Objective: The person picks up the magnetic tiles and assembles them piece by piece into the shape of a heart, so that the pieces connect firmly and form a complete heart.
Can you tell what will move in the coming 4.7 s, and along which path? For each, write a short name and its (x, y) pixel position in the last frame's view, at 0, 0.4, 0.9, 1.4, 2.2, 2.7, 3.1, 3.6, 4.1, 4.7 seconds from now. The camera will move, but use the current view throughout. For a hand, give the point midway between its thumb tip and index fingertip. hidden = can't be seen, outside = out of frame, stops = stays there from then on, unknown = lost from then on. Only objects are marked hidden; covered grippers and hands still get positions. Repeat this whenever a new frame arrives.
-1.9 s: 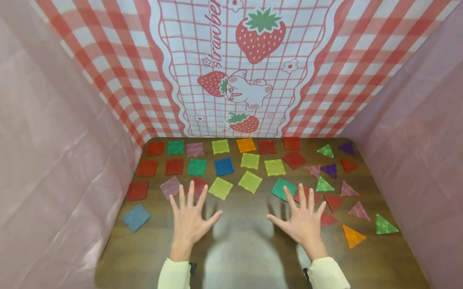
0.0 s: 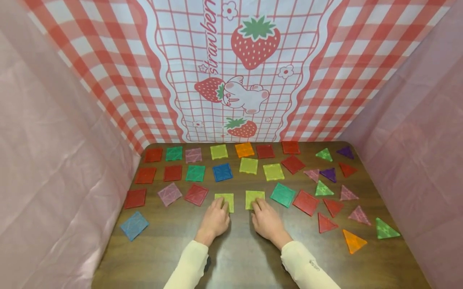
yellow square magnetic tile: (224, 202) (233, 209) (235, 214) (237, 215) (236, 216) (236, 216) (236, 216) (237, 217) (237, 211) (235, 211)
yellow square magnetic tile: (255, 200) (253, 208) (255, 214) (253, 215) (255, 216) (255, 216) (255, 216) (253, 217) (253, 212) (254, 212)
blue square magnetic tile: (222, 173) (222, 173) (222, 173) (222, 173) (222, 172) (229, 178) (236, 188) (235, 196) (235, 192) (236, 192)
yellow square magnetic tile: (249, 165) (249, 165) (249, 165) (249, 165) (249, 166) (253, 179) (255, 189) (254, 197) (254, 192) (254, 192)
left hand: (232, 207) (241, 213) (246, 219) (240, 208) (230, 182) (235, 188) (241, 201) (242, 214) (243, 209) (207, 194)
right hand: (256, 207) (254, 215) (257, 222) (257, 209) (251, 178) (255, 191) (255, 204) (255, 216) (255, 211) (255, 211)

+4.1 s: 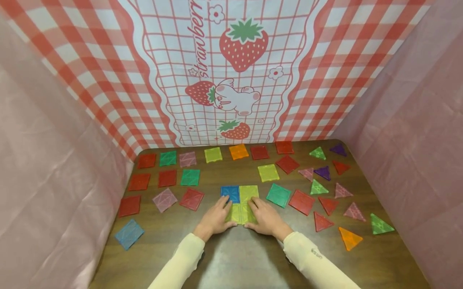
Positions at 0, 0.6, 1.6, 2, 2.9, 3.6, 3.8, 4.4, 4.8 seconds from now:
red square magnetic tile: (192, 199) (195, 196) (212, 195) (212, 191) (219, 191) stops
left hand: (238, 211) (202, 197) (218, 194) (219, 190) (228, 188) stops
right hand: (251, 212) (251, 212) (252, 212) (251, 212) (251, 212) (253, 209) (264, 199) (277, 193) (275, 192)

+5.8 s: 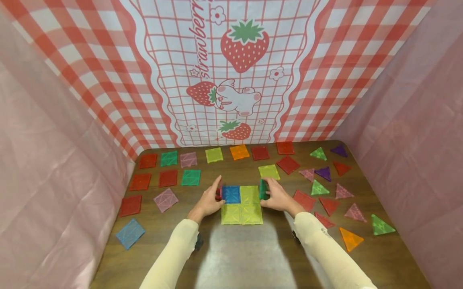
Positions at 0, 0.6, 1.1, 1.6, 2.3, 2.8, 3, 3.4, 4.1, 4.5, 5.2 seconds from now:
red square magnetic tile: (219, 191) (216, 189) (217, 185) (230, 188) stops
green square magnetic tile: (191, 177) (191, 177) (191, 177) (192, 175) (198, 175) (215, 172) (224, 177) (230, 177) stops
left hand: (227, 188) (227, 189) (224, 192) (202, 182) (204, 182) (219, 175) (226, 173) (232, 173) (238, 175) stops

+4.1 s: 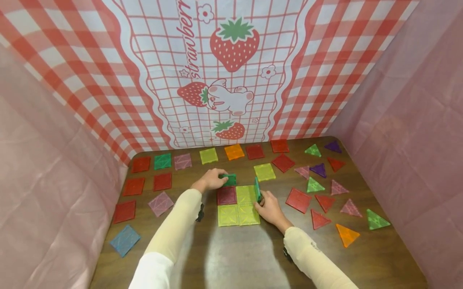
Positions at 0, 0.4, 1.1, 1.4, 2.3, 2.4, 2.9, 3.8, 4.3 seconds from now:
red square magnetic tile: (226, 196) (226, 196) (226, 196) (226, 196) (237, 191) (238, 191) (243, 191) hidden hidden
left hand: (233, 176) (232, 177) (231, 178) (222, 180) (235, 195) (235, 195) stops

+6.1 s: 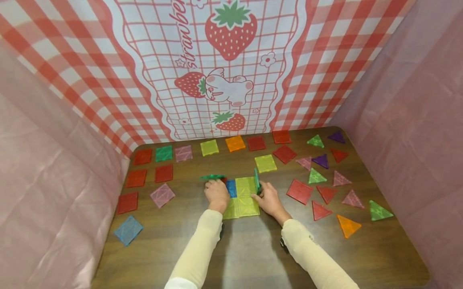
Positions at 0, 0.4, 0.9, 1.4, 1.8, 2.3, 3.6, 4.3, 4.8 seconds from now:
red square magnetic tile: (224, 181) (224, 181) (220, 181) (216, 181) (214, 182) (214, 182) hidden hidden hidden
green square magnetic tile: (213, 177) (213, 177) (207, 175) (218, 159) (225, 171) (223, 175) stops
yellow square magnetic tile: (265, 163) (265, 163) (265, 163) (265, 163) (265, 163) (265, 163) (264, 163) (258, 161) (247, 166)
left hand: (224, 185) (224, 186) (224, 187) (221, 189) (220, 189) (221, 183) (222, 172) stops

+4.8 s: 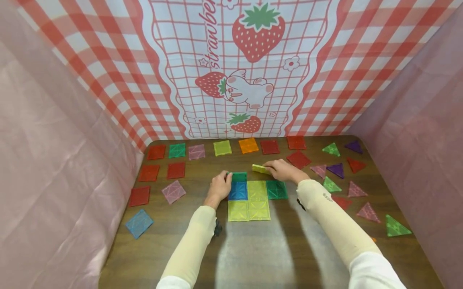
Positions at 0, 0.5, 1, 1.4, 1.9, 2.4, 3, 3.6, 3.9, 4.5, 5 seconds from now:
green square magnetic tile: (276, 189) (276, 189) (275, 190) (274, 190) (270, 185) stops
pink square magnetic tile: (174, 192) (174, 192) (174, 192) (174, 192) (174, 192) (174, 192) (177, 190) (177, 191) (180, 193) (212, 206) (221, 208)
left hand: (236, 174) (236, 174) (236, 174) (235, 174) (235, 174) (235, 174) (185, 187) (182, 195) (183, 193) (218, 202) (227, 206)
right hand: (268, 168) (263, 170) (281, 188) (283, 188) (273, 181) (267, 177) (267, 173) stops

